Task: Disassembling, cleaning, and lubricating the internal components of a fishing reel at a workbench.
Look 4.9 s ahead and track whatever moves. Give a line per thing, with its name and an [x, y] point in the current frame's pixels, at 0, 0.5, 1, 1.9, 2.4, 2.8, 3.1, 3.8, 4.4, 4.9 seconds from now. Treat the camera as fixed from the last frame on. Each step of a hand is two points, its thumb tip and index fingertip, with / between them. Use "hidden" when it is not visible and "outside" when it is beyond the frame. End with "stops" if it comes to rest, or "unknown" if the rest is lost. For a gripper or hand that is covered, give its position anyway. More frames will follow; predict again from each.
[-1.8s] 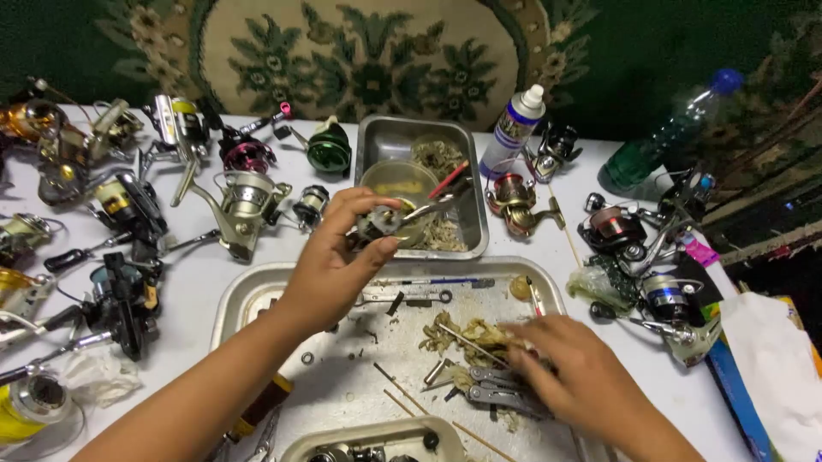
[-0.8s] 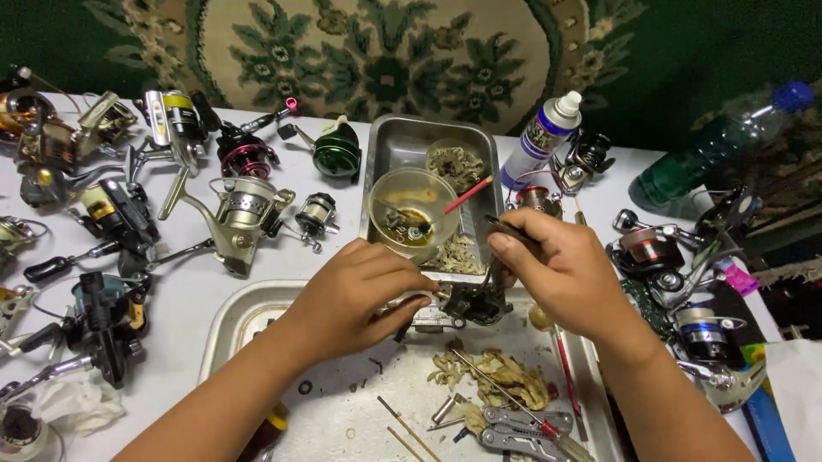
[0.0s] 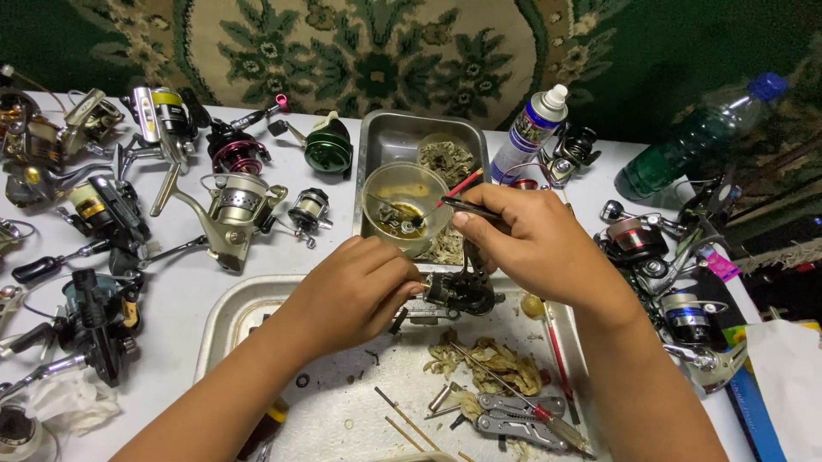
dark fishing reel body: [464, 286] [467, 292] [467, 296] [467, 291] [466, 290] [464, 292] [465, 291] [468, 296] [459, 305] [451, 310]
left hand: [416, 286]/[413, 283] [420, 296]/[417, 295] [417, 291]/[408, 296] [417, 296]/[418, 293] [418, 295]/[417, 291] [415, 293]/[414, 296] [413, 293]/[416, 285] [421, 298]/[419, 291] [421, 304]/[420, 295] [416, 308]/[419, 297]
right hand: [466, 218]/[453, 225] [467, 222]/[453, 229] [464, 224]/[452, 232] [466, 221]/[449, 229] [463, 222]/[451, 230] [460, 222]/[449, 233] [462, 216]/[451, 224] [446, 222]/[455, 241] [444, 225]/[437, 209] [444, 226]/[432, 214]

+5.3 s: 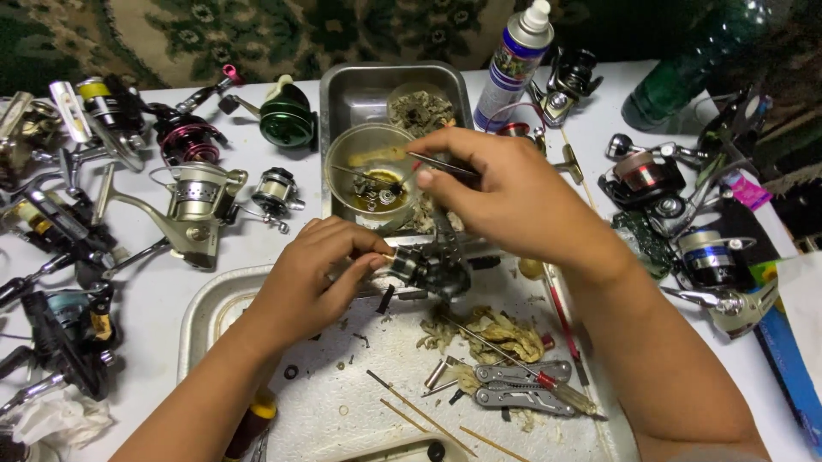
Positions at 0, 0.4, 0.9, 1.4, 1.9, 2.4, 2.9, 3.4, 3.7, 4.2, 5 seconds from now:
dark fishing reel body: [438, 267] [421, 261] [407, 284] [394, 260] [386, 250] [388, 249] [391, 248] [391, 249] [393, 252] [397, 256] [397, 263]
red-handled paintbrush: [564, 321] [564, 321] [564, 321] [564, 321] [564, 321] [564, 321] [553, 312] [617, 279] [597, 257] [568, 258] [574, 232]
left hand: [384, 265]/[387, 259] [371, 267]/[385, 217] [395, 307]/[408, 243] [396, 297]/[394, 224] [387, 274]/[393, 204] [388, 268]/[389, 198] [394, 273]/[396, 205] [394, 268]/[397, 203] [395, 271]/[397, 204] [396, 276]/[400, 208] [401, 277]/[408, 214]
right hand: [417, 181]/[399, 157] [447, 177]/[430, 184] [393, 207]/[386, 225] [377, 196]/[348, 143] [560, 225]/[548, 188] [583, 312]/[568, 305] [564, 320]/[553, 310] [594, 280]/[599, 270] [580, 262]/[581, 256] [559, 264]/[560, 259] [572, 242]/[576, 224]

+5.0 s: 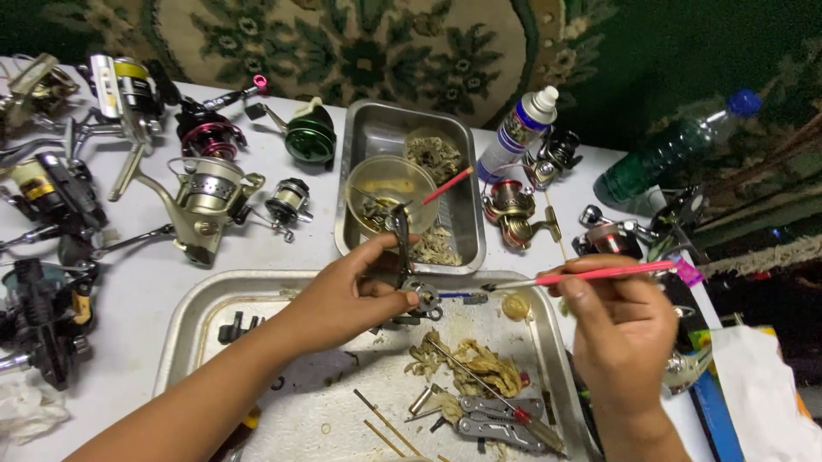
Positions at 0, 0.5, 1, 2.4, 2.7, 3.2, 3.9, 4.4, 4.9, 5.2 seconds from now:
red-handled paintbrush: [584, 276] [527, 280] [519, 288] [527, 293] [529, 301] [615, 265] [557, 285] stops
left hand: [418, 297]/[423, 242] [417, 299]/[405, 242] [420, 304]/[413, 248] [421, 302]/[427, 242] [418, 300]/[423, 240] [416, 295]/[417, 231] stops
right hand: [569, 287]/[573, 272] [517, 289]/[520, 272] [518, 296]/[520, 282] [510, 297]/[517, 288] [509, 303]/[517, 296] [598, 262]/[605, 241] [543, 289]/[549, 275] stops

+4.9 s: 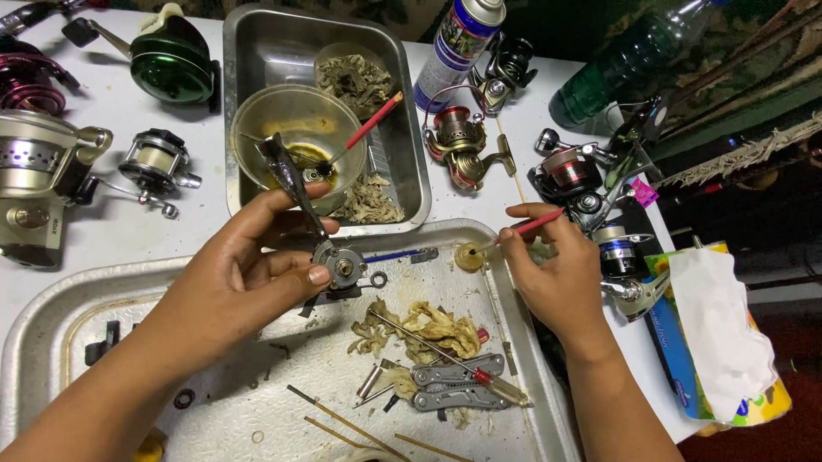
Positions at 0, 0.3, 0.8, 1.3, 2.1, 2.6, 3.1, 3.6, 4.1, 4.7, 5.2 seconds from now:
dark fishing reel body: [330, 253] [330, 254] [332, 255] [339, 264] [336, 264] [337, 264] [345, 267] [343, 267] [314, 254] [327, 266] [330, 266]
red-handled paintbrush: [520, 228] [514, 233] [529, 228] [550, 241] [475, 268] [468, 290] [468, 279] [484, 269] [573, 245] [518, 242] [519, 240]
left hand: [324, 279]/[327, 185] [323, 278]/[328, 187] [323, 281]/[327, 186] [343, 290]/[345, 197] [341, 289]/[347, 195] [339, 283]/[343, 191] [340, 295]/[322, 200] [343, 293]/[326, 202] [318, 238]/[333, 210] [316, 247]/[329, 223] [321, 248]/[332, 221]
right hand: [506, 233]/[510, 216] [500, 238]/[505, 221] [516, 228]/[519, 212] [545, 245]/[551, 213] [457, 275]/[468, 246] [434, 294]/[447, 269] [442, 285]/[453, 258] [458, 278]/[468, 246] [557, 242]/[570, 219] [503, 247]/[509, 233] [499, 245]/[508, 228]

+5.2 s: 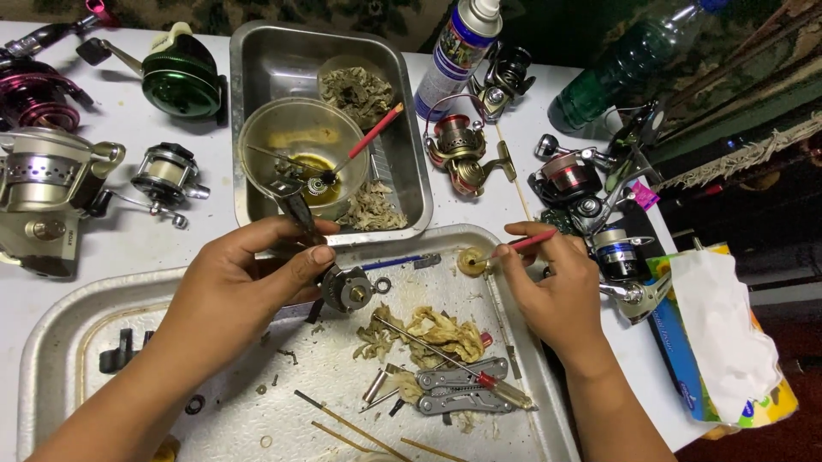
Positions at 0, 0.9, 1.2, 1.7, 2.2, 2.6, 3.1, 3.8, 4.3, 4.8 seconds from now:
red-handled paintbrush: [520, 245] [507, 290] [474, 291] [458, 299] [441, 349] [445, 348] [460, 327] [483, 290] [468, 305] [465, 320]
right hand: [500, 251]/[509, 234] [483, 293]/[500, 263] [450, 292]/[464, 266] [432, 300]/[448, 276] [417, 338]/[421, 321] [423, 340]/[429, 318] [434, 324]/[445, 307] [470, 296]/[482, 267] [444, 313]/[454, 287] [438, 322]/[455, 302]

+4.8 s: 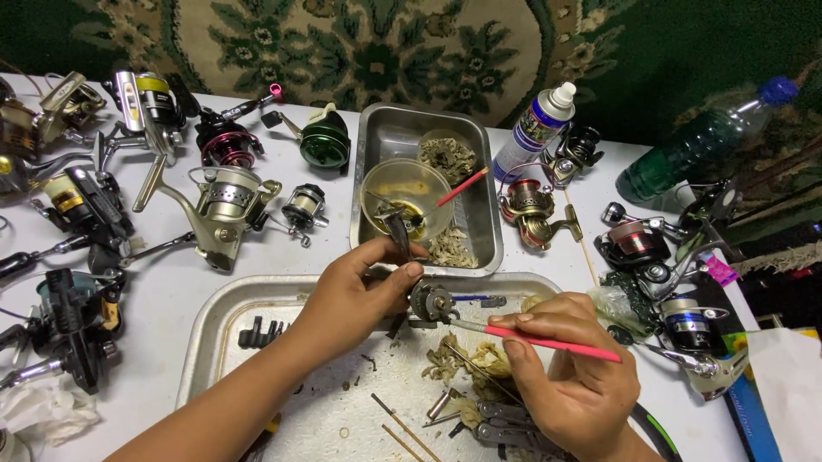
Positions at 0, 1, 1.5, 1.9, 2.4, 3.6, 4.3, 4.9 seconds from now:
red-handled paintbrush: [532, 339] [536, 308] [530, 321] [526, 330] [531, 334] [551, 340] [662, 319] [572, 357]
left hand: [420, 269]/[426, 255] [425, 278]/[425, 265] [424, 277]/[416, 274] [420, 267]/[421, 249] [423, 277]/[427, 259] [418, 264]/[426, 245] [417, 262]/[422, 252] [408, 259]/[415, 247]
right hand: [509, 338]/[525, 323] [522, 315]/[536, 291] [510, 323]/[523, 305] [505, 328]/[521, 313] [508, 328]/[531, 320] [536, 331]/[552, 325] [636, 308]/[671, 303] [577, 365]/[562, 356]

